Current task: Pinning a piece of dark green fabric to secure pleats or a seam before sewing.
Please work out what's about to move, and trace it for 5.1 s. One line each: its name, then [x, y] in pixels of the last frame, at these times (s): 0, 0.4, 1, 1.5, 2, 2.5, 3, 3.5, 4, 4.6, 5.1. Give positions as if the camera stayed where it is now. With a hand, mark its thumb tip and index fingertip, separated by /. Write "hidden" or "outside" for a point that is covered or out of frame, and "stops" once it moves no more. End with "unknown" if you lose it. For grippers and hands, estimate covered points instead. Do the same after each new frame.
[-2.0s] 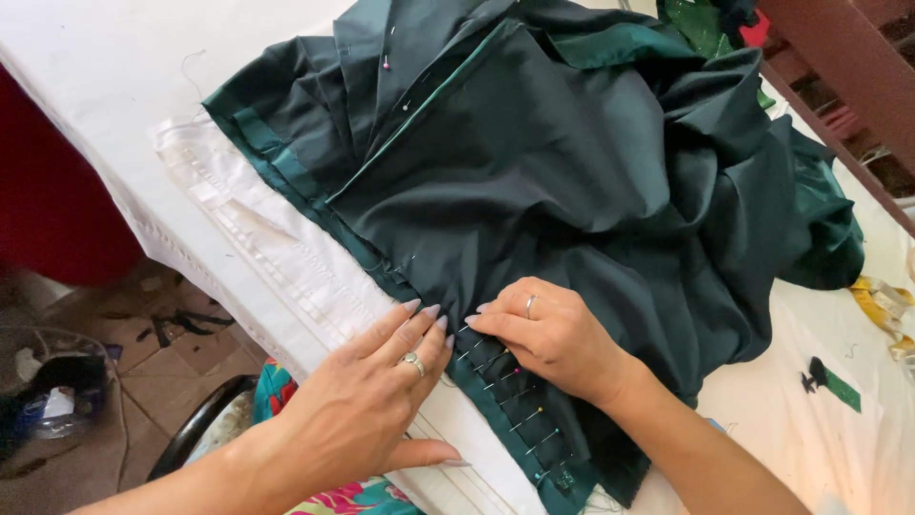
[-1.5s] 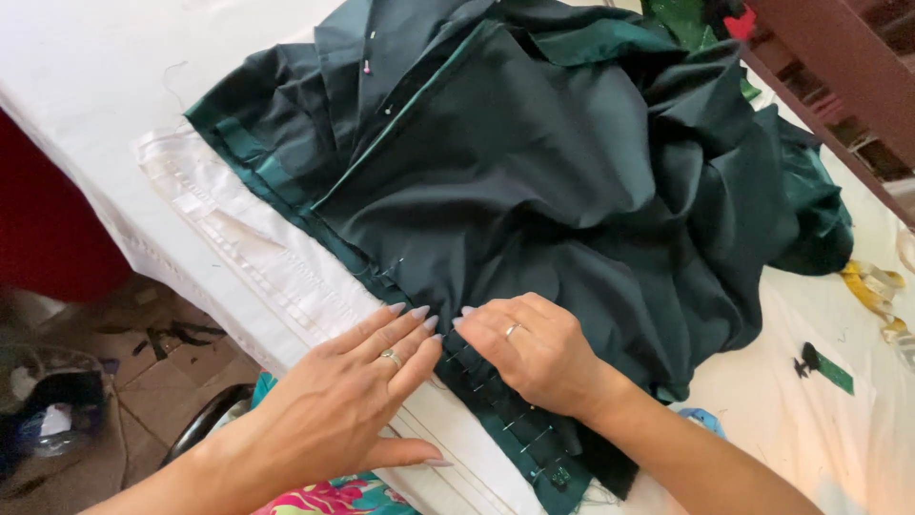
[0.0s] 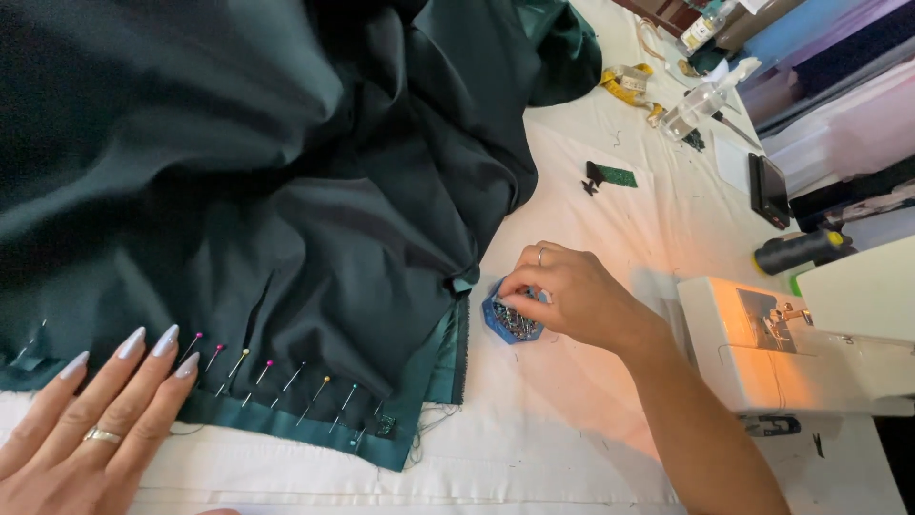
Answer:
dark green satin fabric: [250, 164] [250, 164] [250, 164] [250, 164] [250, 164] [250, 164] [250, 164] [250, 164] [250, 164] [290, 163] [288, 160]
white-headed sewing pin: hidden hidden hidden hidden hidden [532, 293] [540, 295] [545, 295] [565, 256] [118, 388] [101, 381]
left hand: outside/[193, 352] outside/[193, 364] outside/[194, 359] outside/[193, 358] outside/[197, 370] outside/[192, 366] outside/[192, 365] outside/[188, 358] outside/[140, 380] [57, 505]/outside [25, 481]/outside
right hand: [509, 302]/[505, 298] [521, 300]/[512, 294] [518, 315]/[507, 305] [521, 314]/[510, 306] [519, 313]/[512, 310] [540, 299]/[534, 295] [553, 293]/[539, 293] [555, 296]/[539, 257] [589, 258]/[571, 255] [150, 367]/[128, 382] [132, 367]/[112, 371]

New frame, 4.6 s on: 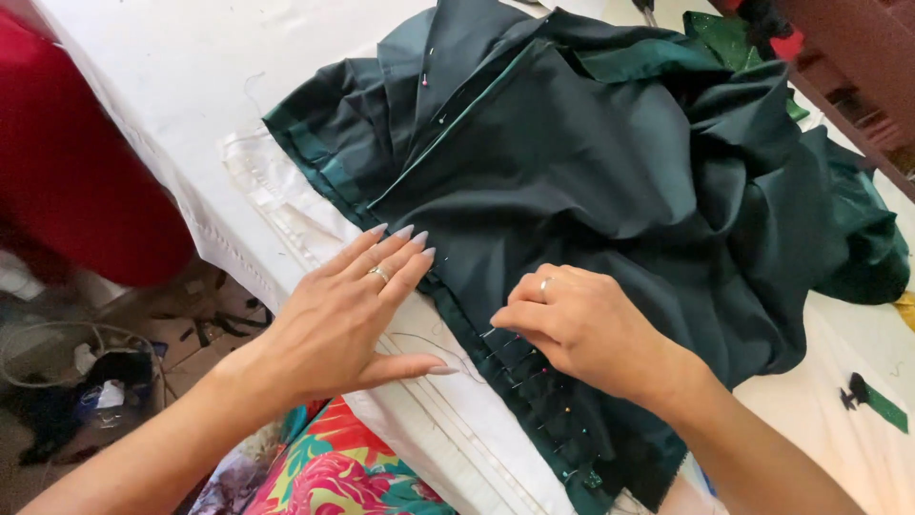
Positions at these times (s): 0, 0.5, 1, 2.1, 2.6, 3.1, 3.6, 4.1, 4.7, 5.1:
dark green satin fabric: [586, 226] [580, 222] [570, 223] [577, 228] [573, 221] stops
white-headed sewing pin: [492, 322] [487, 313] hidden hidden [491, 307] [483, 309] stops
left hand: [445, 370]/[431, 252] [423, 343]/[446, 240] [434, 419]/[461, 298] [429, 425]/[459, 298] [470, 450]/[464, 330] [470, 446]/[457, 322] [468, 445]/[456, 319] [467, 441]/[452, 319] [466, 436]/[453, 315] [465, 433]/[452, 321]
right hand: [514, 321]/[500, 322] [507, 315]/[496, 310] [546, 501]/outside [585, 500]/outside [517, 297]/[501, 299] [506, 298]/[493, 301] [511, 292]/[493, 305] [494, 308]/[486, 307] [526, 302]/[505, 308] [490, 299]/[489, 310]

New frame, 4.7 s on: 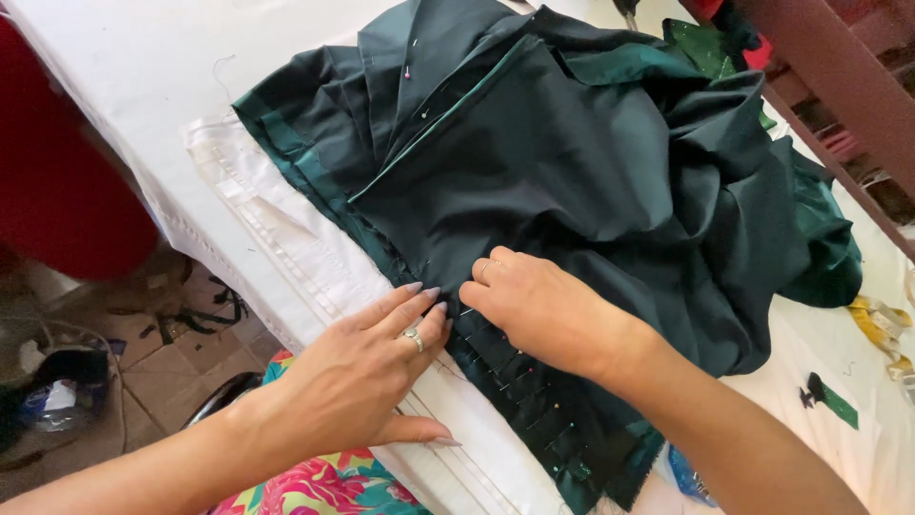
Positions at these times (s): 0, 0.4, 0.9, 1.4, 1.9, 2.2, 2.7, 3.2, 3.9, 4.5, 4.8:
dark green satin fabric: [552, 223] [551, 223] [549, 223] [549, 223] [549, 222] [550, 222] [548, 221] [548, 224] [563, 226] [585, 235] [573, 234]
white-headed sewing pin: [466, 310] [465, 314] [462, 312] [460, 314] [464, 316] [465, 316] [455, 320] [471, 329] stops
left hand: [456, 445]/[442, 320] [455, 442]/[442, 325] [444, 449]/[444, 327] [442, 452]/[447, 333] [447, 437]/[447, 320] [446, 433]/[445, 319] [432, 440]/[444, 329] [454, 433]/[472, 317] [452, 460]/[498, 324] [470, 497]/[537, 361] [418, 489]/[508, 370]
right hand: [515, 306]/[494, 312] [480, 304]/[479, 314] [472, 308]/[484, 296] [474, 307]/[494, 294] [484, 310]/[482, 314] [482, 303]/[474, 310] [475, 307]/[464, 311] [542, 301]/[537, 278] [604, 477]/[607, 486] outside/[643, 511] [759, 488]/[742, 470]

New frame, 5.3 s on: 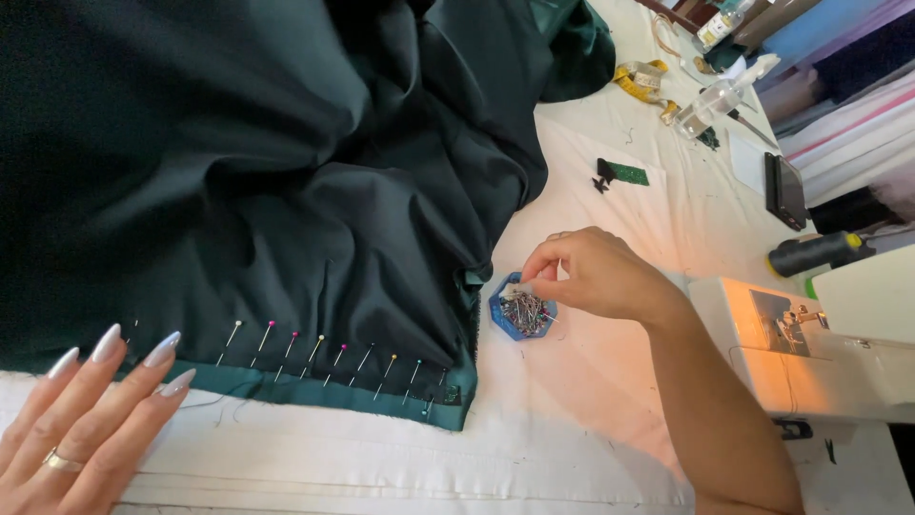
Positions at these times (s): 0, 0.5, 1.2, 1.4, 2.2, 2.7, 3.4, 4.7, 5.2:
pale-headed sewing pin: hidden [544, 313] [546, 302] [559, 303] [565, 303] [555, 303] [371, 276] [170, 421] [116, 392]
left hand: outside/[188, 384] outside/[185, 378] outside/[193, 387] outside/[201, 387] [535, 296]/[536, 286] [533, 289]/[535, 291] [358, 272]/[367, 303] outside outside
right hand: [530, 286]/[528, 288] [556, 314]/[555, 320] [557, 304]/[553, 308] [565, 302]/[569, 307] [572, 304]/[571, 303] [569, 315]/[552, 295] [410, 310]/[385, 254] [168, 419]/[184, 418] [129, 384]/[129, 395]

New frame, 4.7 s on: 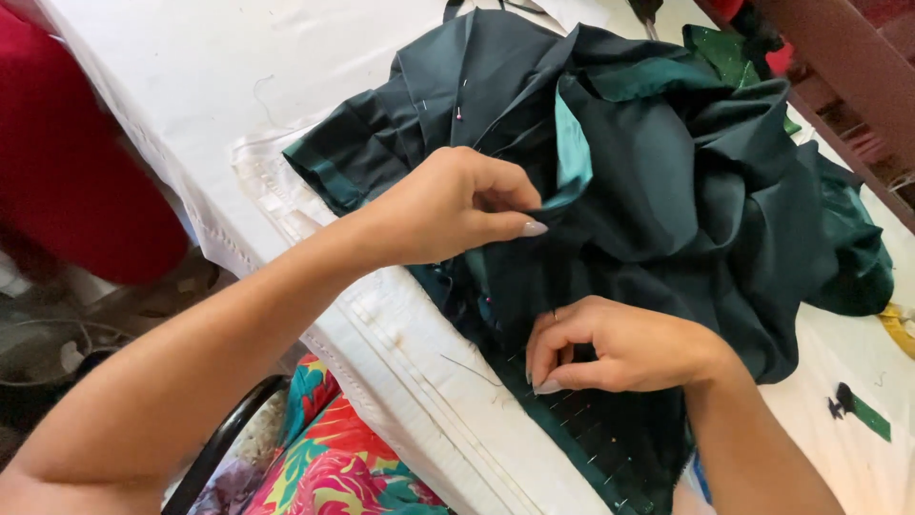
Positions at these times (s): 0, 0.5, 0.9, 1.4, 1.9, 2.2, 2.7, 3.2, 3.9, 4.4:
dark green satin fabric: [600, 236] [588, 238] [587, 241] [589, 240] [584, 237] stops
pale-headed sewing pin: [533, 388] [522, 349] [520, 349] [517, 352] [512, 364] [528, 345] [524, 329] [523, 319] stops
left hand: [533, 224]/[540, 220] [447, 209]/[464, 199] [502, 195]/[517, 187] [530, 189]/[548, 190] [459, 198]/[494, 183] [472, 345]/[488, 323] [506, 442]/[506, 328] [509, 467]/[497, 349] [506, 407]/[501, 331] [503, 440]/[497, 336]
right hand: [537, 387]/[539, 391] [530, 350]/[523, 356] [531, 345]/[518, 349] [528, 355]/[520, 356] [525, 362]/[513, 366] [536, 340]/[537, 345] [565, 311]/[539, 320] [562, 308]/[554, 327] [558, 307]/[542, 319] [551, 308]/[549, 329]

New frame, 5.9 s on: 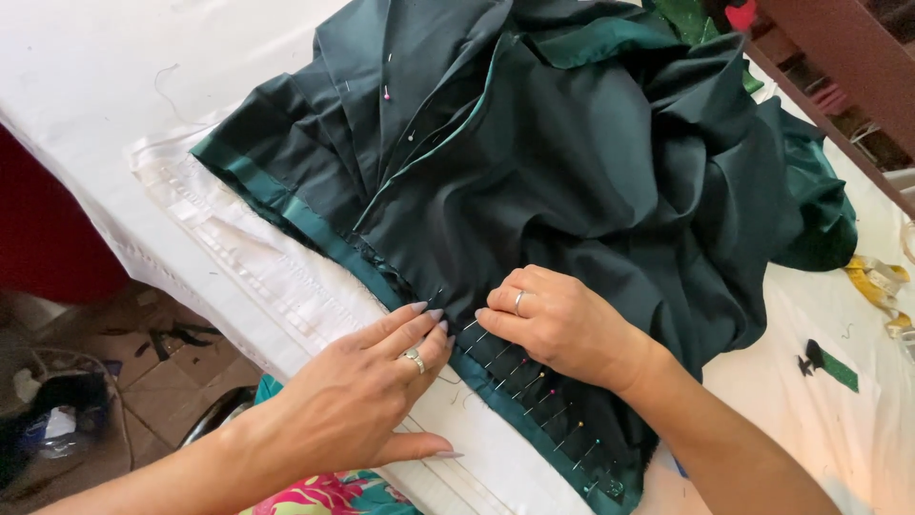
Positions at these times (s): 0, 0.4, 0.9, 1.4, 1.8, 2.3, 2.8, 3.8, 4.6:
dark green satin fabric: [540, 222] [544, 221] [541, 221] [543, 223] [547, 225] [546, 226] [549, 231] [584, 264] [582, 282]
left hand: [458, 453]/[449, 340] [459, 452]/[451, 338] [459, 452]/[450, 342] [450, 461]/[451, 351] [451, 461]/[453, 354] [471, 459]/[457, 358] [466, 470]/[476, 323] [486, 488]/[514, 381] [308, 290]/[324, 244]
right hand: [495, 314]/[484, 318] [502, 312]/[478, 316] [501, 315]/[476, 318] [482, 324]/[496, 323] [490, 325]/[515, 329] [538, 299]/[528, 282] [658, 508]/[659, 451] outside [457, 291]/[423, 265]

